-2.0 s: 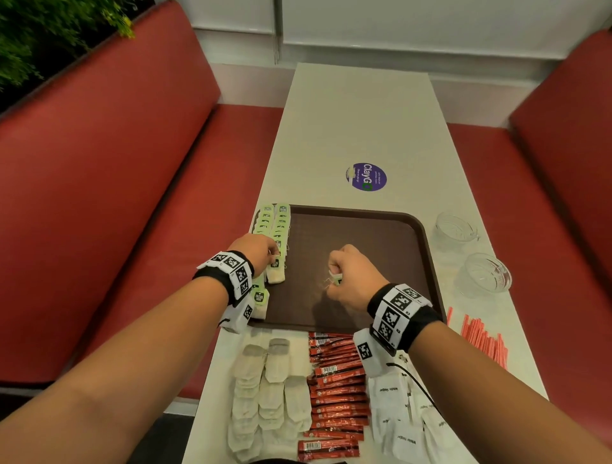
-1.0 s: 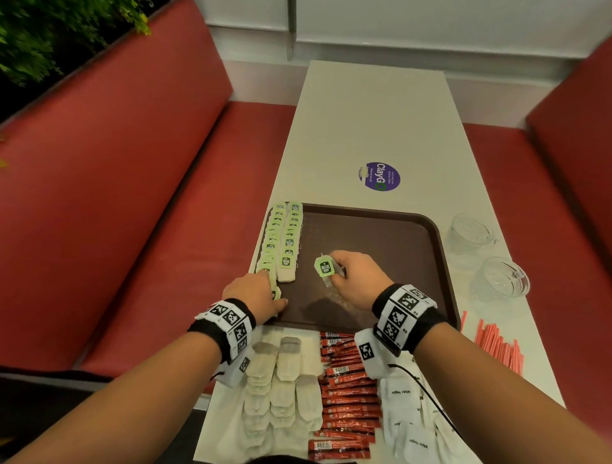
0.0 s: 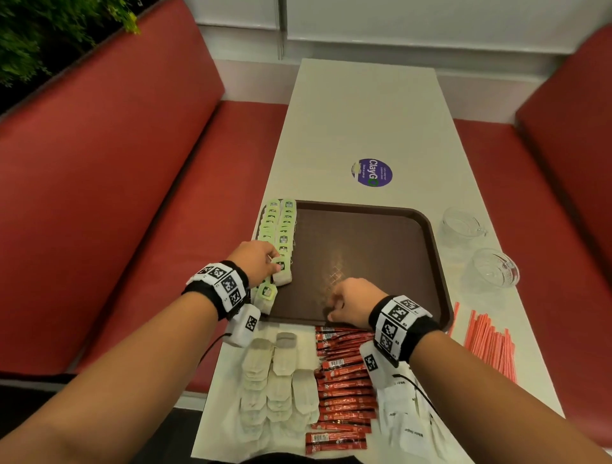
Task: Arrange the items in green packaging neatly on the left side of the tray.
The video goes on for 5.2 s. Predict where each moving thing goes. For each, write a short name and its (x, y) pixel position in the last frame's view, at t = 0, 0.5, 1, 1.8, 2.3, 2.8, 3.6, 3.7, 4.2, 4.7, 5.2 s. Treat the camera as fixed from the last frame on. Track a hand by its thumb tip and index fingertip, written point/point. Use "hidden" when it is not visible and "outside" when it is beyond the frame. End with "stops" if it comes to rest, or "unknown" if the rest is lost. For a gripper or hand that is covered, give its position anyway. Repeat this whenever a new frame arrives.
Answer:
green-tagged tea bag: hidden hidden hidden hidden (255, 360) (257, 355) (277, 293) (274, 283) (284, 283) (288, 263) (281, 280)
green-tagged tea bag: hidden hidden hidden hidden (284, 358) (284, 340) (291, 294) (291, 288) (302, 280) (316, 270) (336, 266)
left hand: (280, 264)/(275, 257) (296, 264)/(279, 252) (282, 287)/(262, 279) (272, 289)/(261, 288) (260, 374)/(261, 358) (252, 338)/(255, 339) (274, 289)/(274, 291) (266, 277)/(271, 280) (282, 272)/(286, 275) (276, 258)/(279, 255) (275, 270)/(277, 265)
right hand: (329, 316)/(330, 309) (333, 323)/(333, 322) (298, 276)/(308, 267) (284, 275)/(293, 266) (288, 379)/(284, 357) (285, 346)/(293, 345) (281, 304)/(278, 296) (287, 299)/(282, 297) (282, 289)/(284, 289) (300, 272)/(299, 271) (332, 267)/(324, 266)

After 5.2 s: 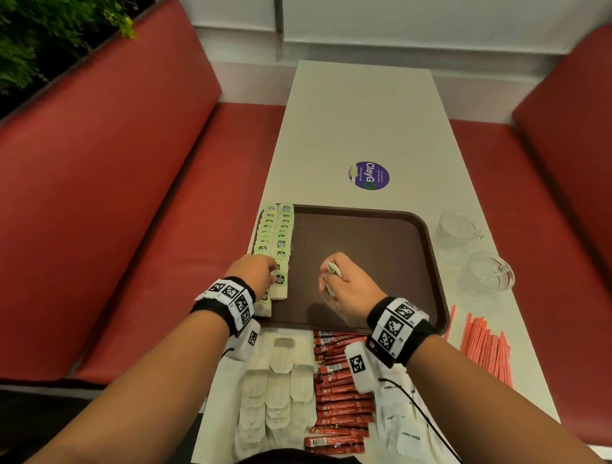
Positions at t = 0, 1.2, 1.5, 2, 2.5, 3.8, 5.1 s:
green-tagged tea bag: (333, 271) (310, 278) (305, 275) (278, 297) (284, 300) hidden hidden
green-tagged tea bag: hidden (323, 277) (317, 278) (328, 272) (324, 279) (274, 301) hidden
green-tagged tea bag: hidden hidden hidden hidden hidden (330, 278) (307, 287)
left hand: (273, 275)/(275, 269) (289, 276)/(278, 282) (299, 271)/(299, 271) (274, 290)/(276, 286) (293, 283)/(275, 276) (271, 287)/(273, 288) (298, 274)/(300, 277)
right hand: (328, 273)/(321, 271) (299, 281)/(309, 281) (290, 288)/(303, 287) (324, 284)/(321, 274) (324, 284)/(320, 284) (322, 282)/(322, 279) (295, 294)/(304, 275)

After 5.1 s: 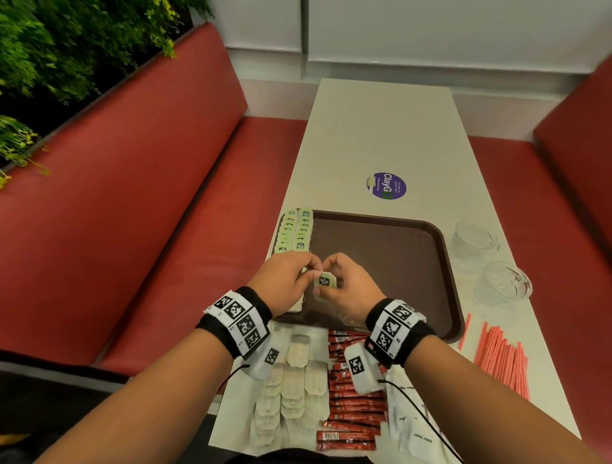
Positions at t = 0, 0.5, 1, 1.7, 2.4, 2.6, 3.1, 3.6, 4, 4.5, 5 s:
green-tagged tea bag: (325, 283) (292, 301) stops
green-tagged tea bag: hidden hidden hidden (285, 385) (283, 363) (282, 353) (309, 312) (324, 280) (327, 248) (322, 221) (323, 223)
green-tagged tea bag: hidden hidden (317, 380) (325, 348) (333, 333) (332, 326) (325, 314) (344, 282) (353, 265) stops
left hand: (317, 271)/(319, 274) (289, 284)/(291, 288) (303, 305)/(294, 297) (294, 408)/(295, 379) (286, 377)/(295, 356) (282, 351)/(288, 346) (302, 300)/(309, 301) (325, 274)/(331, 272) (325, 251)/(324, 240) (322, 221)/(311, 212) (322, 232)/(321, 227)
right hand: (313, 290)/(322, 273) (312, 353)/(315, 337) (312, 411)/(306, 375) (314, 353)/(319, 350) (328, 339)/(339, 343) (330, 336)/(335, 333) (303, 327)/(310, 326) (328, 284)/(330, 284) (341, 264)/(342, 257) (350, 261)/(350, 263) (349, 260)/(350, 263)

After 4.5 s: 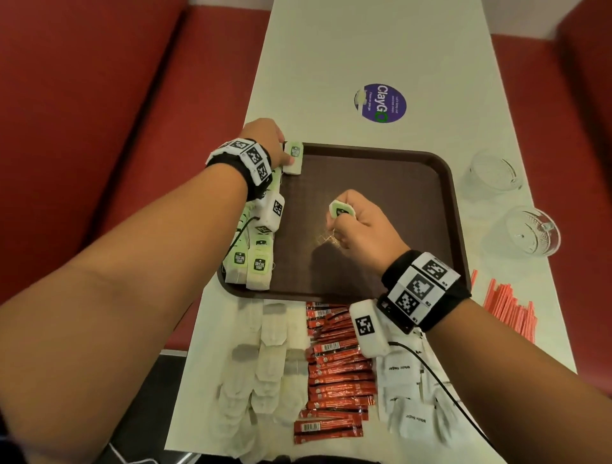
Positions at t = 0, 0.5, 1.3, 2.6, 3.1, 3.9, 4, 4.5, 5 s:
green-tagged tea bag: (341, 210) (337, 214) (331, 194) (294, 172) hidden hidden hidden hidden hidden
green-tagged tea bag: hidden hidden (350, 206) (345, 209) (336, 199) (291, 170) stops
left hand: (294, 157)/(280, 144) (296, 172)/(294, 165) (325, 181)/(324, 179) (310, 152)/(296, 151) (333, 186)/(332, 187) (295, 155)/(282, 148) (305, 167)/(285, 159) (292, 175)/(279, 173) (247, 384)/(247, 362)
right hand: (331, 219)/(332, 221) (331, 216)/(331, 219) (326, 201)/(328, 203) (338, 208)/(341, 211) (325, 206)/(336, 196) (301, 286)/(305, 276) (298, 299)/(300, 286) (296, 337)/(271, 318) (277, 324)/(267, 324)

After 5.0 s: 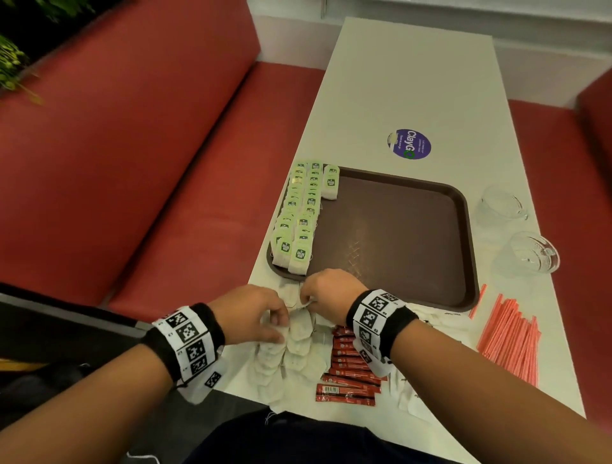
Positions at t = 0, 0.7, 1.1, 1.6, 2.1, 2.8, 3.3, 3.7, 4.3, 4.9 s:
green-tagged tea bag: (277, 323) (284, 298) (313, 253) (328, 201) (331, 190) (333, 198) hidden hidden hidden hidden
green-tagged tea bag: (300, 304) (322, 280) (334, 258) (353, 237) (365, 236) (361, 231) (361, 220) (344, 182) (330, 199) (330, 198)
left hand: (284, 340)/(285, 325) (283, 295)/(288, 292) (315, 245)/(322, 245) (324, 202)/(320, 195) (329, 191)/(320, 175) (345, 186)/(332, 185) (359, 211)/(356, 210) (339, 173)/(339, 171) (335, 183)/(327, 174) (346, 202)/(339, 200)
right hand: (310, 302)/(301, 302) (319, 287)/(327, 282) (319, 263)/(320, 262) (347, 237)/(350, 226) (360, 236)/(365, 238) (358, 226)/(361, 224) (353, 223)/(364, 211) (352, 227)/(363, 211) (331, 297)/(329, 286) (323, 346)/(316, 332)

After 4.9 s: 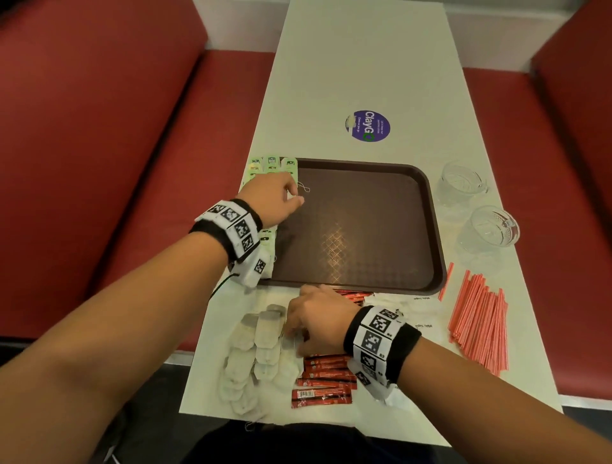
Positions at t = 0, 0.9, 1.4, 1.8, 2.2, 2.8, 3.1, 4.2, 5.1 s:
green-tagged tea bag: hidden (261, 329) (262, 293) (277, 273) (288, 236) (287, 191) (290, 198) (290, 198) hidden
green-tagged tea bag: (295, 337) (291, 322) (307, 283) (306, 262) (316, 241) (324, 238) (324, 236) (310, 188) (291, 210)
left hand: (302, 198)/(295, 197) (263, 322)/(268, 316) (268, 286)/(271, 285) (281, 267)/(286, 265) (286, 232)/(291, 231) (287, 186)/(285, 179) (300, 181)/(279, 181) (303, 180)/(303, 179) (297, 201)/(283, 191)
right hand: (292, 352)/(285, 338) (302, 313)/(288, 323) (292, 289)/(306, 288) (290, 275)/(293, 267) (297, 249)/(300, 244) (320, 241)/(324, 245) (320, 239)/(326, 242) (321, 219)/(322, 214) (299, 315)/(297, 302)

